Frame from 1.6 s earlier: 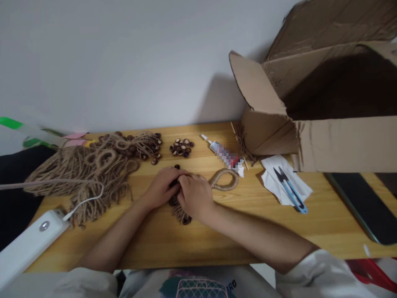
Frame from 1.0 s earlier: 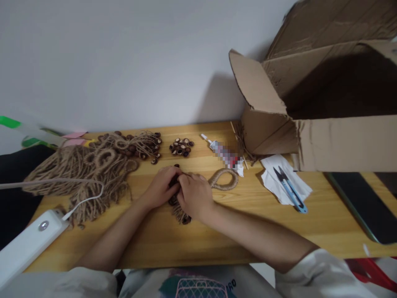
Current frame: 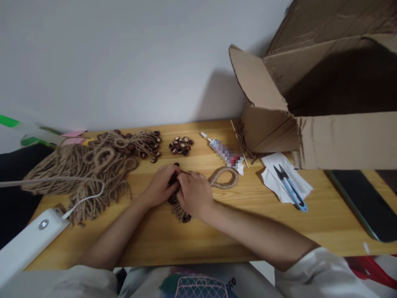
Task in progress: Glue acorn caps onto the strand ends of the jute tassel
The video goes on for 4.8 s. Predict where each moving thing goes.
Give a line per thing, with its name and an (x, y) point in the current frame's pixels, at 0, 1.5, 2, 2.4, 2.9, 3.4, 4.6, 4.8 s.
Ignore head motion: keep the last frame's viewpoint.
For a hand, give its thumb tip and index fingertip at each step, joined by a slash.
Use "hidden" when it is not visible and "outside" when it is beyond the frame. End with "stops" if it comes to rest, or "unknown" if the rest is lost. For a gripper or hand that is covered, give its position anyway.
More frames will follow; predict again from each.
left hand: (178, 180)/(180, 178) (180, 180)/(183, 179) (177, 181)/(182, 168) (177, 181)/(178, 177) (178, 180)/(179, 175) (178, 181)/(183, 171) (175, 183)/(180, 175) (176, 182)/(181, 177)

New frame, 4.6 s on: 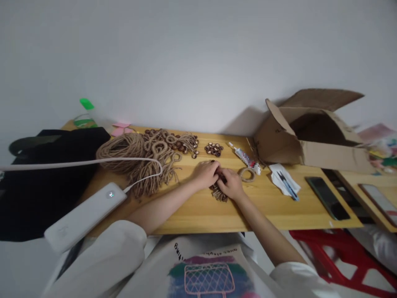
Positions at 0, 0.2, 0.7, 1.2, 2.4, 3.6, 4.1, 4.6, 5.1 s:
right hand: (219, 178)/(215, 173) (220, 178)/(215, 172) (226, 173)/(223, 167) (230, 171)/(226, 168) (223, 176)/(220, 169) stops

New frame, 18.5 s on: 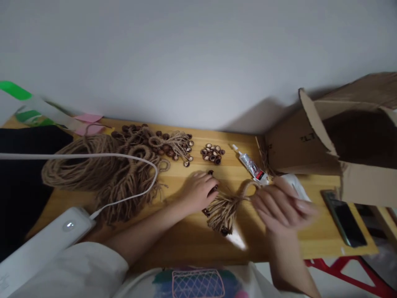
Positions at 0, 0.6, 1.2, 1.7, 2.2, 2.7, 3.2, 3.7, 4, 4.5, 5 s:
right hand: (283, 194)/(278, 196) (264, 186)/(261, 190) (255, 186)/(250, 190) (229, 190)/(227, 192) (218, 198)/(219, 198) (218, 202)/(217, 204) (218, 208)/(217, 206) (224, 201)/(220, 205) (225, 201)/(220, 206) (218, 207)/(219, 208) (222, 204)/(220, 206)

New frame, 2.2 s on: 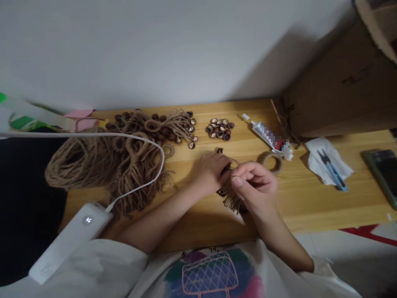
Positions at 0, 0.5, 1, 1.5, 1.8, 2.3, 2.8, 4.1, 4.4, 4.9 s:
right hand: (232, 178)/(233, 177) (232, 182)/(231, 185) (232, 189)/(231, 188) (240, 180)/(235, 186) (240, 181)/(235, 187) (233, 189)/(235, 189) (238, 185)/(236, 187) (233, 196)/(232, 191) stops

